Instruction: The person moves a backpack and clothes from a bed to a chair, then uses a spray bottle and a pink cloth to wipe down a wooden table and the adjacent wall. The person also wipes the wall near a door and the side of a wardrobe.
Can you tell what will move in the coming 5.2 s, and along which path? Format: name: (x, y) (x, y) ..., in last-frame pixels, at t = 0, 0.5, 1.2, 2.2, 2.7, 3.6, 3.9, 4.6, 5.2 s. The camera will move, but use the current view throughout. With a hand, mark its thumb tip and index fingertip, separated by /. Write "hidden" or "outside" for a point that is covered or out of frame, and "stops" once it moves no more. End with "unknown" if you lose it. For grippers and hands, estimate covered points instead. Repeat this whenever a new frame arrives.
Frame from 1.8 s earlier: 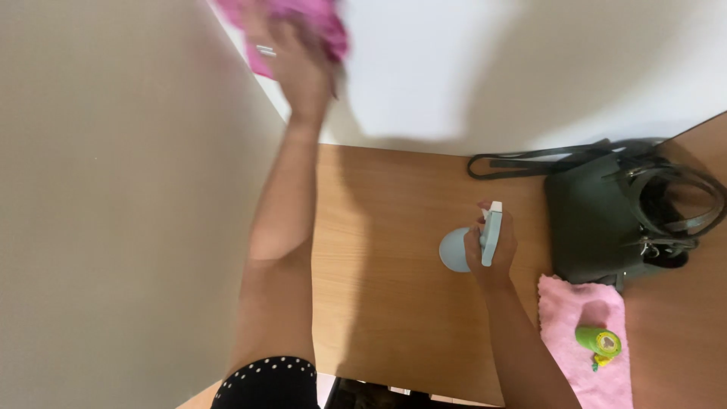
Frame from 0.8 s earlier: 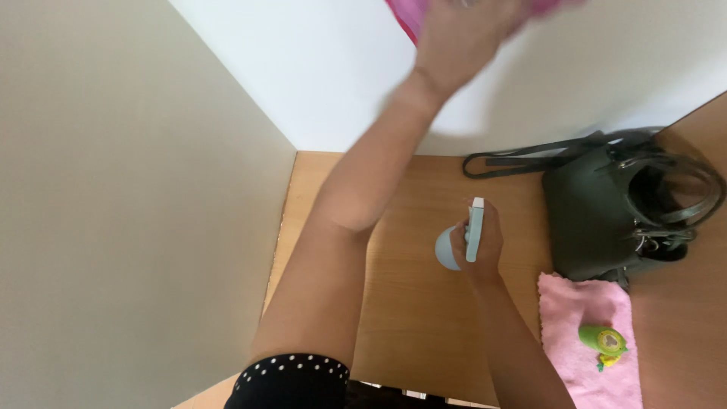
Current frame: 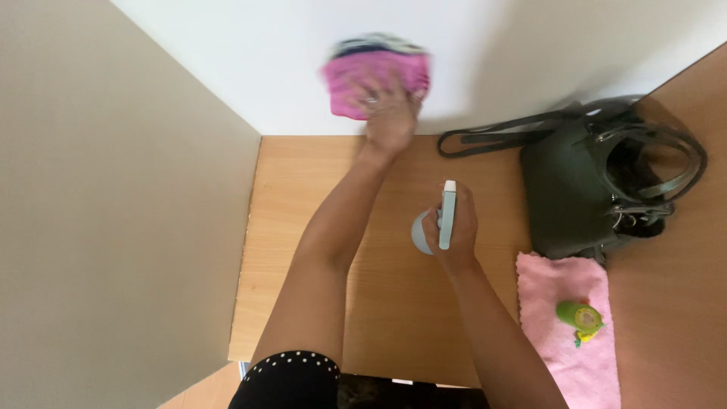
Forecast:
pink and navy cleaning cloth bunch: (377, 75) (306, 90) (350, 69) (297, 100) (311, 86) (369, 113) (289, 124) (309, 119) (468, 48)
light blue spray bottle: (435, 226) (434, 221) (438, 218) (433, 219) (431, 219) (432, 217) (432, 218) (431, 215) (474, 229)
left hand: (403, 90)/(379, 66) (337, 85)/(292, 75) (362, 95)/(372, 79) (295, 87)/(276, 105) (319, 62)/(283, 92) (343, 104)/(363, 95) (264, 108)/(269, 104) (313, 98)/(280, 110) (453, 81)/(504, 67)
right hand: (436, 209)/(445, 182) (435, 204)/(438, 186) (437, 202)/(444, 174) (435, 204)/(441, 177) (436, 203)/(442, 175) (435, 202)/(441, 174) (437, 203)/(443, 177) (438, 201)/(444, 175) (477, 212)/(487, 194)

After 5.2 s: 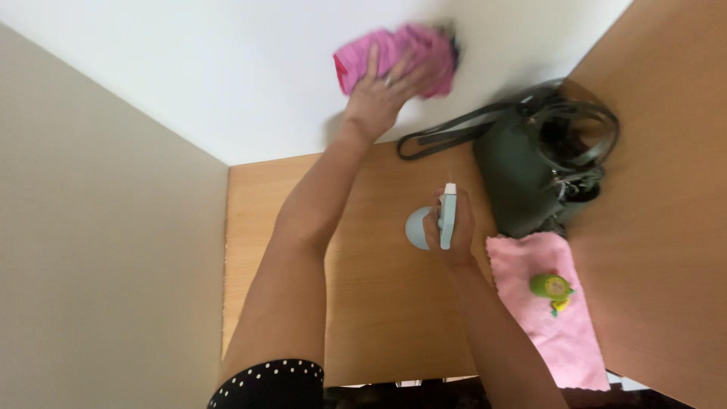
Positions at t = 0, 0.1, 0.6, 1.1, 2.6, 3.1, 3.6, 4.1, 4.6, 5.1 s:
pink and navy cleaning cloth bunch: (398, 61) (386, 102) (419, 22) (464, 0) outside (444, 9) (414, 55) (392, 88) (310, 113) (398, 61)
light blue spray bottle: (432, 224) (450, 230) (465, 230) (472, 228) (470, 228) (473, 231) (469, 224) (458, 219) (455, 214) (460, 209)
left hand: (391, 93)/(432, 73) (381, 123)/(427, 106) (419, 65)/(468, 46) (477, 31)/outside (531, 9)/outside unknown
right hand: (432, 208)/(437, 189) (448, 206)/(454, 185) (460, 212)/(474, 185) (468, 213)/(480, 185) (463, 209)/(477, 182) (466, 209)/(479, 183) (466, 206)/(477, 177) (454, 199)/(469, 172) (451, 195)/(464, 167) (457, 194)/(472, 166)

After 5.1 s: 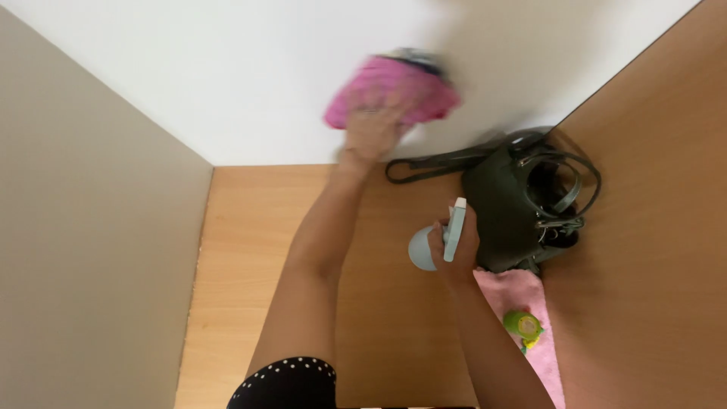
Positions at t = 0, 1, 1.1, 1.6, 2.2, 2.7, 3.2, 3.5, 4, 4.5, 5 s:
pink and navy cleaning cloth bunch: (392, 89) (378, 149) (334, 152) (407, 239) (235, 228) (348, 320) (209, 339) (206, 388) outside outside hidden
light blue spray bottle: (436, 241) (430, 243) (434, 244) (447, 307) (429, 305) (423, 298) (385, 310) (316, 394) outside outside outside
left hand: (414, 117)/(410, 80) (349, 137)/(371, 123) (312, 138)/(329, 124) (425, 252)/(420, 227) (273, 221)/(253, 203) (367, 352)/(370, 317) (236, 347)/(228, 321) (208, 408)/(212, 379) outside outside unknown
right hand: (436, 225)/(452, 201) (433, 227)/(446, 201) (435, 226)/(448, 200) (455, 290)/(465, 262) (429, 292)/(440, 267) (426, 286)/(441, 258) (394, 283)/(400, 264) (307, 372)/(294, 351) outside outside outside

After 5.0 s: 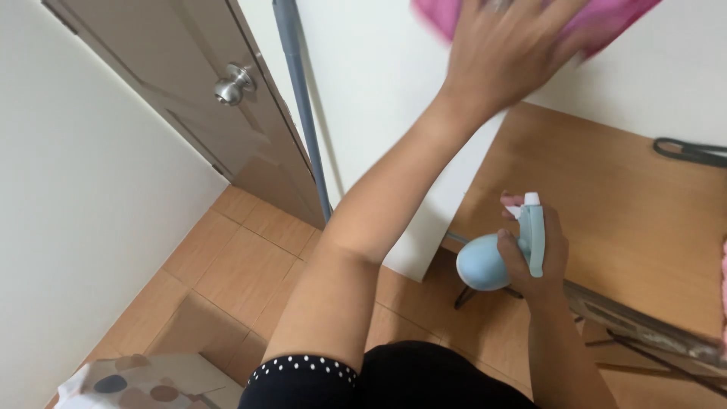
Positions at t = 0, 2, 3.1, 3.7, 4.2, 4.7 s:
pink and navy cleaning cloth bunch: hidden outside (455, 90) (393, 170) (430, 162) (391, 192)
light blue spray bottle: (499, 256) (501, 254) (447, 238) (451, 279) (441, 282) (432, 285)
right hand: (506, 230)/(519, 197) (516, 224)/(545, 188) (455, 209)/(472, 168) (461, 247)/(479, 211) (438, 254)/(443, 222) (421, 259)/(421, 231)

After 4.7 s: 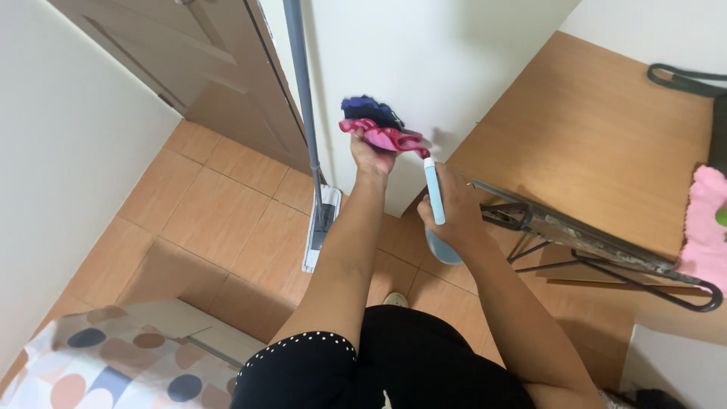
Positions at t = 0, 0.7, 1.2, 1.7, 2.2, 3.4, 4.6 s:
pink and navy cleaning cloth bunch: (381, 127) (380, 68) (352, 79) (332, 66) (335, 70) (340, 91) (414, 121)
light blue spray bottle: (441, 227) (480, 193) (455, 162) (430, 155) (450, 160) (491, 172) (524, 200)
left hand: (360, 127)/(375, 115) (379, 42)/(338, 59) (347, 65)/(318, 76) (331, 51)/(316, 58) (338, 54)/(307, 55) (338, 80)/(309, 91) (390, 129)/(394, 106)
right hand: (428, 200)/(429, 169) (479, 168)/(487, 133) (448, 136)/(446, 100) (418, 129)/(412, 94) (436, 134)/(430, 101) (486, 153)/(481, 120) (515, 179)/(512, 150)

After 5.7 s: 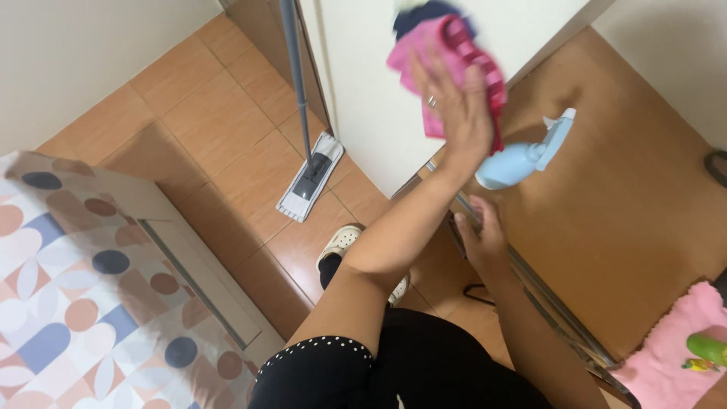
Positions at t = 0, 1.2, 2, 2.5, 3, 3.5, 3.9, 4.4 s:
pink and navy cleaning cloth bunch: (449, 70) (427, 86) (390, 108) (416, 124) (443, 146) (433, 129) (372, 85) (347, 70)
left hand: (470, 72)/(427, 41) (439, 81)/(406, 67) (389, 101)/(370, 102) (425, 125)/(398, 115) (460, 150)/(425, 133) (439, 117)/(411, 108) (363, 57)/(345, 68) (338, 48)/(327, 49)
right hand: (463, 214)/(478, 195) (440, 224)/(452, 211) (438, 227)/(447, 213) (438, 228)/(448, 216) (440, 228)/(449, 220) (439, 228)/(449, 211) (442, 219)/(454, 210) (446, 212)/(459, 208)

